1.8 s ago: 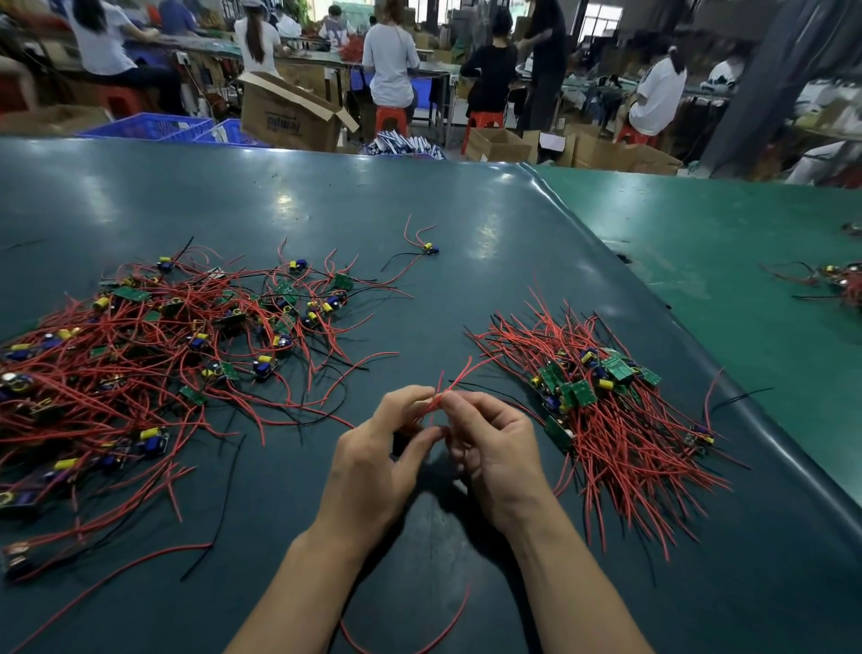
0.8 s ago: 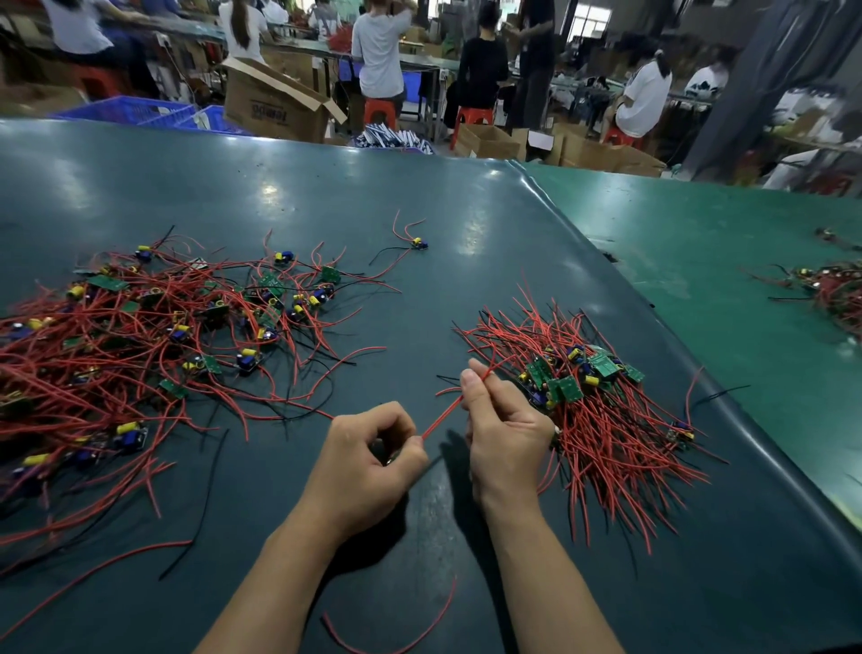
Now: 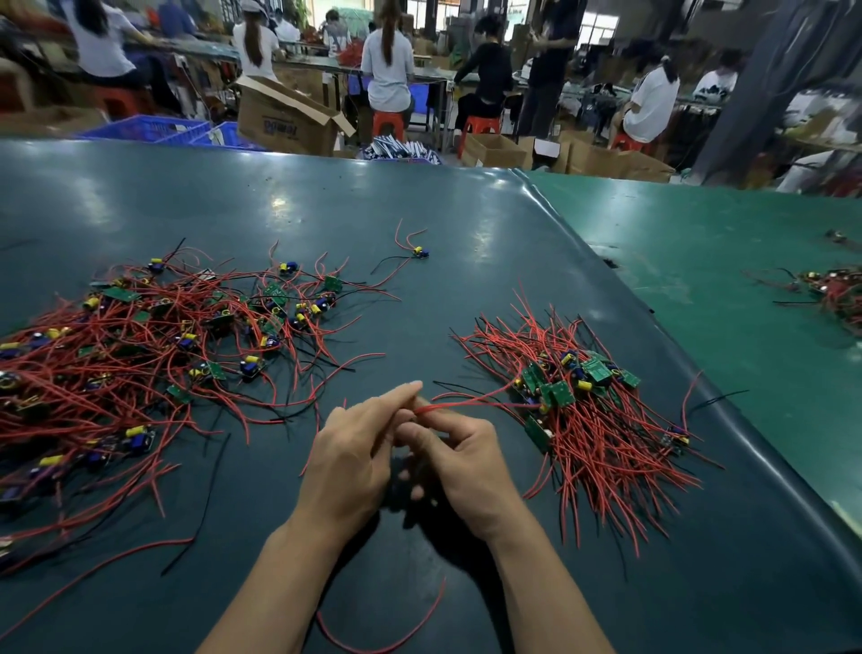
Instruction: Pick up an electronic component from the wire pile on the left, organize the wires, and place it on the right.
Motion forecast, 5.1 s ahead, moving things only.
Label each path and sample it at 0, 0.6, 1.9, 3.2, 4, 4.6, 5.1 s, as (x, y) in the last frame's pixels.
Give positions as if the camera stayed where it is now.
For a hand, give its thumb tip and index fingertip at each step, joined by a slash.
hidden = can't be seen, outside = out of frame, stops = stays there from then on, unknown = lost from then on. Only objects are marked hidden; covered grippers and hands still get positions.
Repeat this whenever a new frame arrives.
small green circuit board with red and black wires: (412, 415) (525, 375) (546, 370) stops
small green circuit board with red and black wires: hidden hidden hidden (271, 326) (253, 242) (395, 410) (390, 415)
left hand: (395, 418)/(418, 383) (365, 392)/(363, 383) (379, 395)/(379, 411) (263, 338)/(250, 324) (271, 236)/(257, 217) (376, 388)/(369, 376) (383, 387)/(380, 372)
right hand: (400, 428)/(391, 430) (526, 388)/(510, 390) (495, 379)/(489, 383) (445, 391)/(444, 393) (449, 390)/(447, 389) (398, 399)/(393, 382) (401, 408)/(398, 384)

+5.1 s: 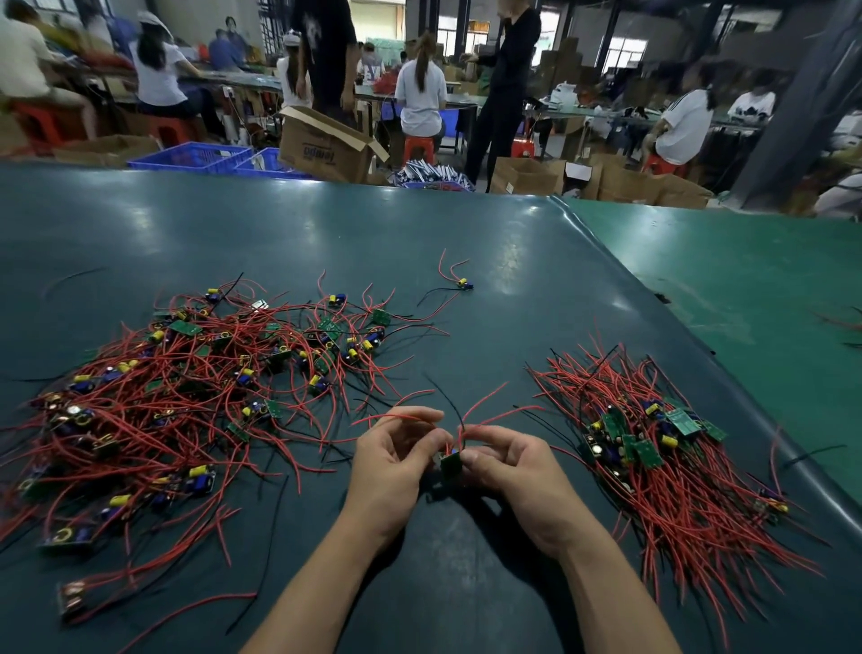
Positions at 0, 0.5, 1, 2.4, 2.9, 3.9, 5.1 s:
small green circuit board with red and black wires: (450, 465) (466, 461) (463, 446) (459, 441) (455, 436) (430, 460) (482, 482)
left hand: (443, 436)/(441, 420) (496, 480)/(477, 446) (444, 431)/(430, 436) (459, 459)/(453, 440) (455, 453)/(449, 432) (437, 427)/(463, 446) (482, 471)/(476, 504)
right hand: (460, 457)/(456, 431) (472, 442)/(477, 425) (496, 430)/(497, 432) (543, 426)/(544, 416) (557, 427)/(546, 423) (492, 440)/(474, 440) (481, 436)/(463, 454)

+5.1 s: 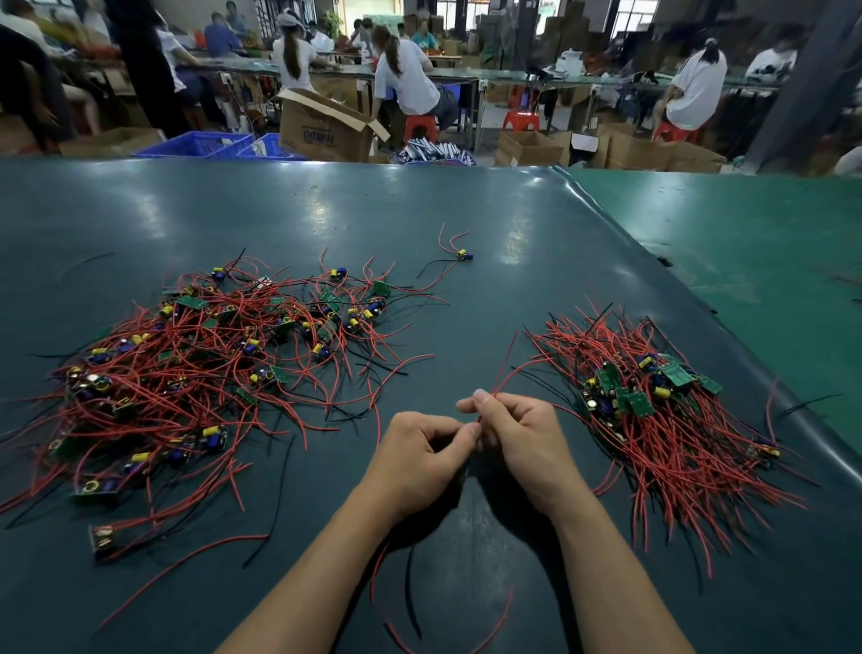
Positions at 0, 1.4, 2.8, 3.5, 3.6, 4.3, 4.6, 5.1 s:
small green circuit board with red and black wires: (478, 434) (445, 437) hidden hidden hidden hidden hidden hidden
left hand: (478, 423)/(473, 454) (453, 401)/(469, 423) (429, 388)/(446, 401) (269, 386)/(280, 371) (281, 378)/(282, 360) (456, 414)/(467, 406) (472, 425)/(476, 416) (470, 418)/(463, 397)
right hand: (477, 392)/(460, 410) (546, 363)/(499, 373) (513, 391)/(499, 406) (510, 389)/(496, 411) (511, 388)/(497, 410) (478, 390)/(453, 408) (487, 405)/(484, 399) (490, 393)/(501, 391)

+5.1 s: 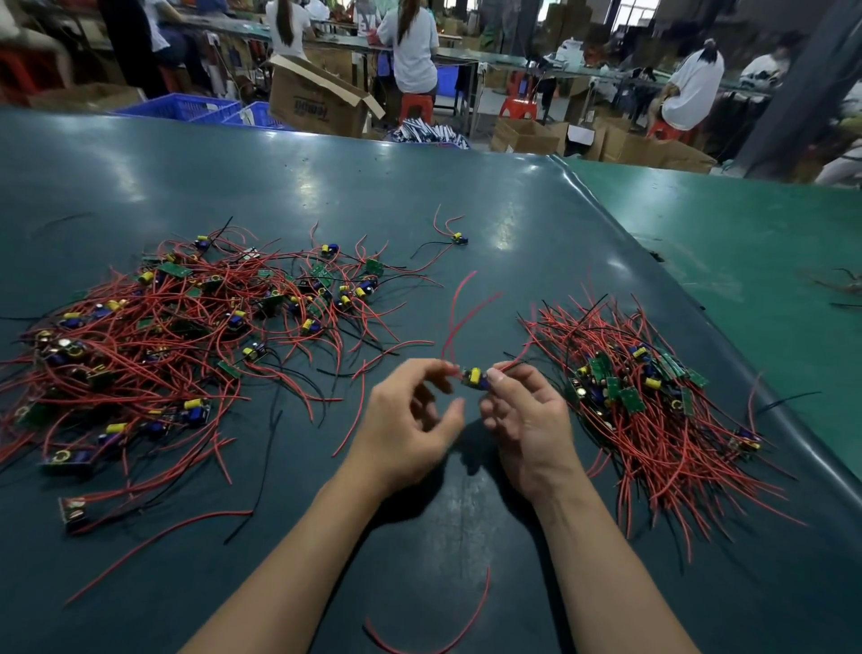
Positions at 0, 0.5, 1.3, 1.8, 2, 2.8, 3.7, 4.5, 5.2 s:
small green circuit board with red and black wires: (475, 378) (447, 391) (442, 393) (452, 394) (435, 384) (460, 397) (375, 351) (442, 364) (448, 392)
left hand: (463, 399)/(457, 378) (458, 400)/(445, 401) (459, 403)/(435, 404) (459, 405)/(456, 395) (442, 395)/(438, 391) (465, 412)/(468, 390) (386, 354)/(379, 356) (450, 371)/(427, 361) (449, 407)/(449, 394)
right hand: (484, 375)/(496, 373) (477, 368)/(467, 376) (547, 365)/(547, 357) (484, 375)/(480, 378) (514, 360)/(506, 364) (478, 377)/(472, 408) (509, 375)/(509, 358) (459, 398)/(457, 371) (466, 372)/(457, 376)

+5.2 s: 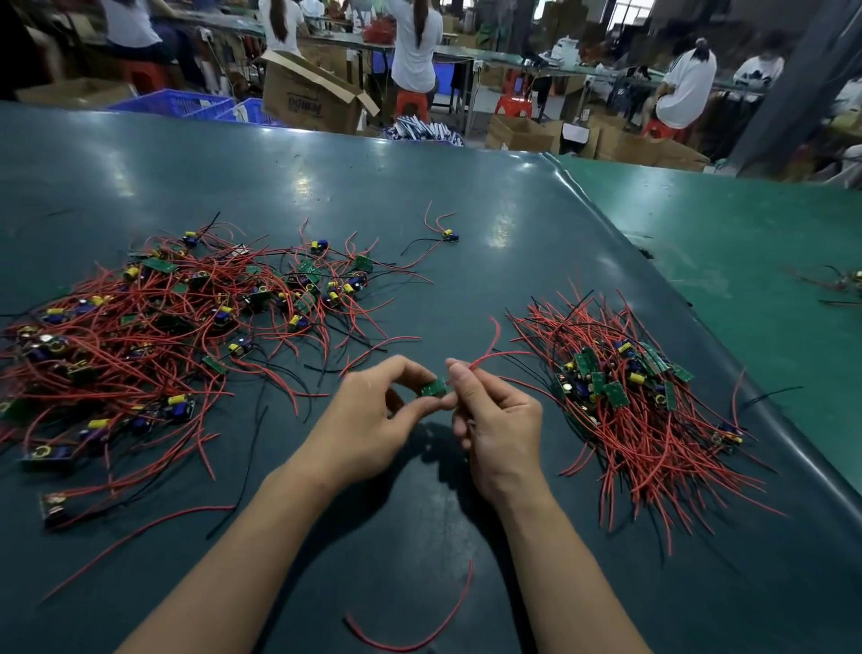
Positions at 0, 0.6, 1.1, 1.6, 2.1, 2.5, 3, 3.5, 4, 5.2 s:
small green circuit board with red and black wires: (434, 388) (425, 396) (429, 418) (426, 419) (426, 420) (425, 422) (422, 419) (422, 422) (428, 395) (587, 354)
left hand: (435, 403)/(434, 390) (419, 408)/(425, 390) (427, 430)/(432, 409) (427, 431)/(430, 412) (428, 433)/(429, 414) (424, 433)/(426, 415) (423, 432)/(423, 414) (425, 435)/(423, 417) (420, 404)/(422, 384) (350, 356)/(321, 311)
right hand: (452, 368)/(442, 372) (499, 356)/(499, 353) (496, 369)/(500, 347) (509, 359)/(514, 361) (523, 365)/(529, 378) (522, 364)/(531, 372) (533, 361)/(528, 392) (548, 371)/(515, 398) (450, 387)/(446, 404) (581, 362)/(567, 373)

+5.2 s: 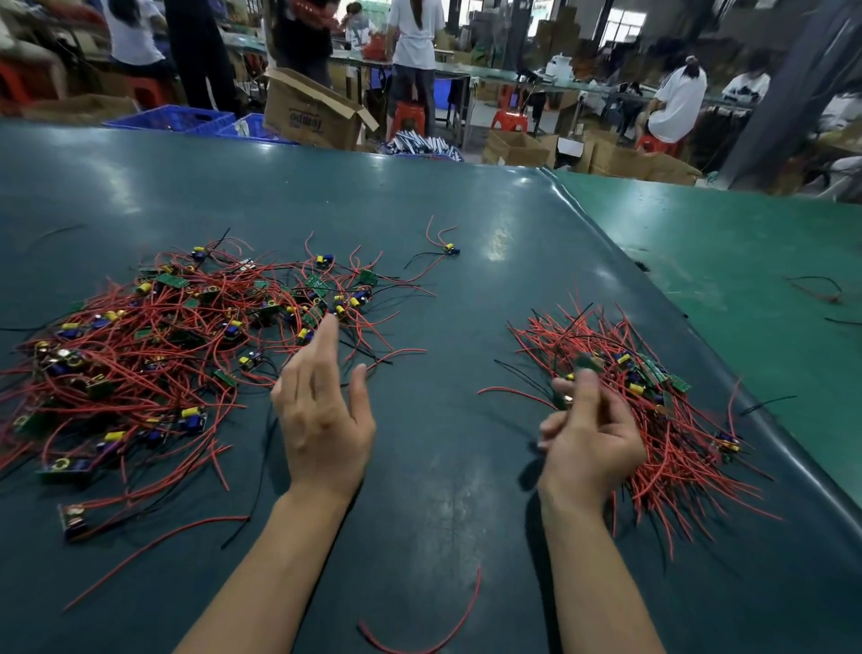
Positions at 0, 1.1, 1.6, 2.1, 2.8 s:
small green circuit board with red and black wires: (587, 365) (658, 406) stops
small green circuit board with red and black wires: hidden hidden hidden (285, 291) (464, 419)
left hand: (359, 368)/(331, 325) (318, 323)/(311, 332) (310, 316)/(289, 315) (292, 284)/(275, 281) (450, 426)/(453, 418)
right hand: (582, 373)/(568, 383) (504, 389)/(493, 404) (509, 384)/(497, 403) (510, 382)/(498, 405) (470, 396)/(459, 399)

